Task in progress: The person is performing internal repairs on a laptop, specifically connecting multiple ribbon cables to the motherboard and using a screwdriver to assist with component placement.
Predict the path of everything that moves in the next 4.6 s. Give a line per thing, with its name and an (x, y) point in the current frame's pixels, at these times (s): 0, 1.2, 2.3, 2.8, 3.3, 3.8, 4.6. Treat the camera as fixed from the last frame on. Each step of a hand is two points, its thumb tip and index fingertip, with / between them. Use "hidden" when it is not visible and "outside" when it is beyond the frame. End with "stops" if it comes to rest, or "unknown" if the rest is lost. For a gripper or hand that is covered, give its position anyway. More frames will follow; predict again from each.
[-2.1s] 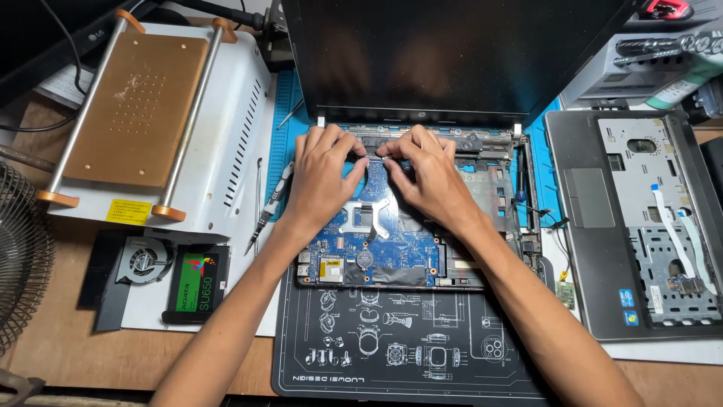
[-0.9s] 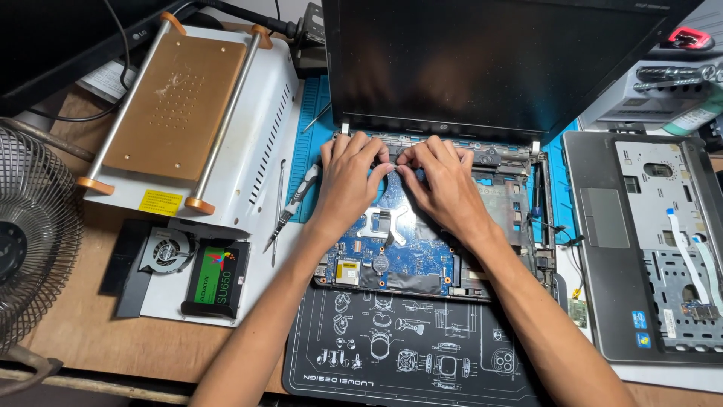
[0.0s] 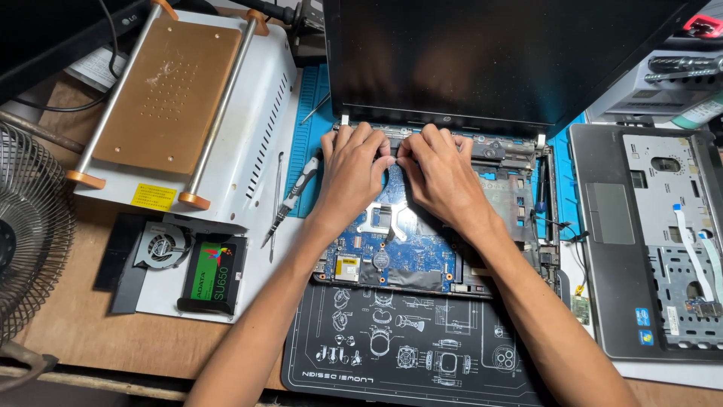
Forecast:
left hand: (391, 160)/(385, 161) (387, 162)/(393, 157) (393, 172)/(403, 164) (395, 172)/(403, 163) (397, 173)/(404, 165) (400, 165)/(403, 158) (401, 160)/(396, 160)

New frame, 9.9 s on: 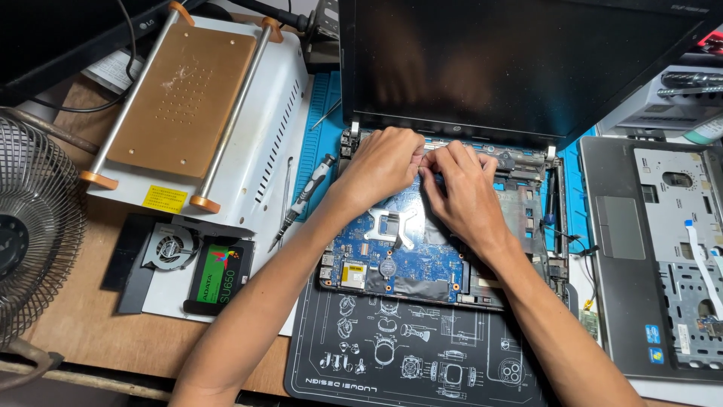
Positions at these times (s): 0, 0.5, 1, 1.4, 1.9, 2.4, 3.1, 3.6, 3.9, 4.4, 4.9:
left hand: (411, 158)/(405, 171) (411, 159)/(406, 172) (411, 159)/(407, 171) (412, 161)/(406, 173) (412, 162)/(406, 174) (412, 162)/(407, 173) (413, 164)/(406, 172) (412, 165)/(406, 172) (413, 163)/(406, 170) (410, 167)/(407, 171) (384, 83)/(363, 90)
right hand: (426, 174)/(427, 171) (425, 174)/(427, 171) (426, 174)/(427, 170) (426, 175)/(428, 171) (426, 173)/(427, 171) (427, 173)/(427, 171) (426, 173)/(428, 171) (426, 173)/(429, 172) (438, 182)/(440, 177) (571, 181)/(572, 188) (580, 178)/(570, 179)

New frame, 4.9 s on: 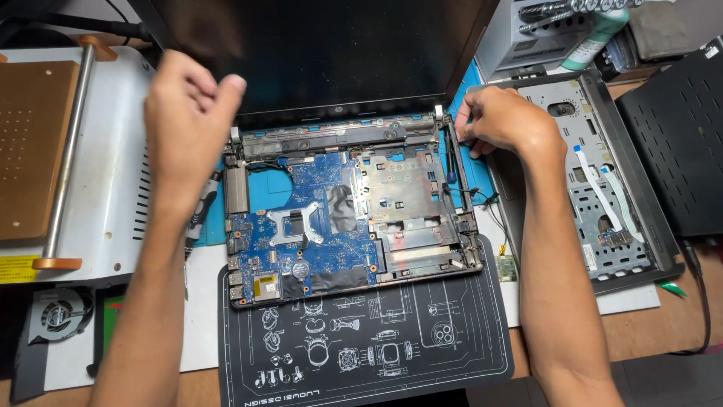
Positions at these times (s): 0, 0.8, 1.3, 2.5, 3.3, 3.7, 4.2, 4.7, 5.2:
thin black screwdriver with blue cap: (446, 145) (446, 144) (449, 132) (511, 81) (369, 280) (379, 271) (356, 323) (369, 308) (369, 308)
left hand: (235, 81)/(211, 93) (179, 65)/(180, 64) (179, 68)/(179, 77) (180, 81)/(192, 79) (206, 72)/(180, 62) (337, 144)/(335, 147) (342, 174)/(362, 171) (339, 170)/(363, 181) (337, 170)/(365, 178)
right hand: (471, 131)/(462, 133) (454, 127)/(467, 132) (468, 101)/(458, 109) (521, 56)/(509, 60) (386, 259)/(388, 238) (389, 284)/(380, 267) (377, 319)/(375, 306) (377, 212)/(366, 191) (373, 215)/(360, 197)

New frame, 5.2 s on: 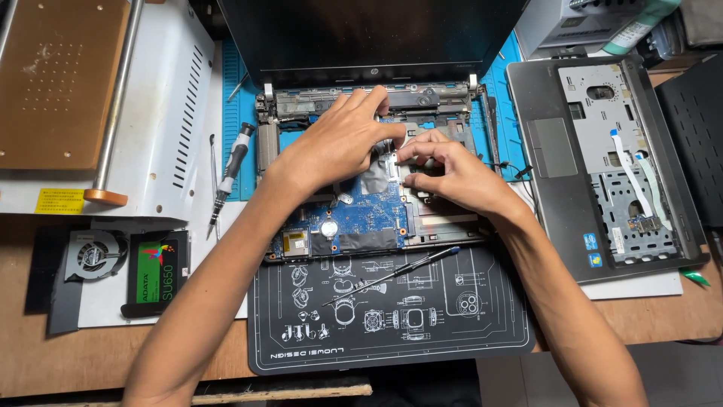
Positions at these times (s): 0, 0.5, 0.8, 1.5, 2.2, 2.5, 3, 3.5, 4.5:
left hand: (374, 134)/(402, 145) (373, 138)/(401, 144) (374, 144)/(394, 147) (369, 176)/(388, 158) (375, 180)/(399, 174) (370, 179)/(393, 169) (371, 178)/(393, 173) (373, 179)/(392, 167) (372, 179)/(389, 175)
right hand: (407, 182)/(394, 164) (401, 185)/(399, 166) (403, 185)/(399, 153) (395, 184)/(395, 164) (407, 180)/(401, 163) (403, 180)/(399, 163) (400, 179)/(400, 165) (400, 177)/(398, 167) (399, 169)/(398, 165)

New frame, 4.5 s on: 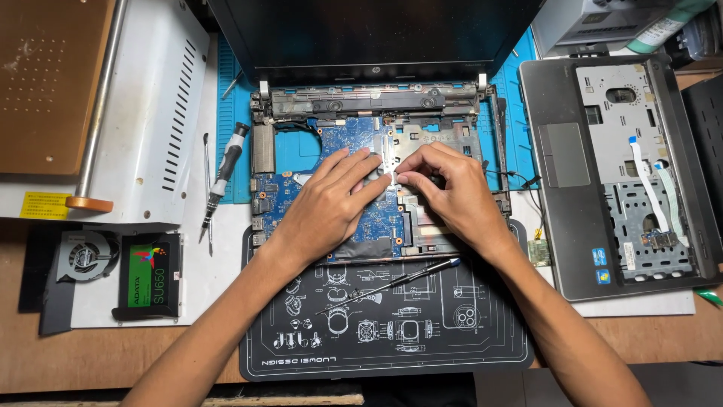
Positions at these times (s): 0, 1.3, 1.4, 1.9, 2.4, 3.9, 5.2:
left hand: (369, 187)/(388, 182) (237, 148)/(262, 165) (235, 149)/(264, 163) (236, 150)/(262, 168) (249, 152)/(269, 149) (260, 154)/(277, 128) (257, 142)/(270, 128)
right hand: (398, 176)/(398, 172) (397, 180)/(394, 174) (396, 179)/(392, 174) (394, 273)/(389, 272) (401, 284)/(389, 274) (313, 134)/(313, 134) (317, 143)/(306, 136)

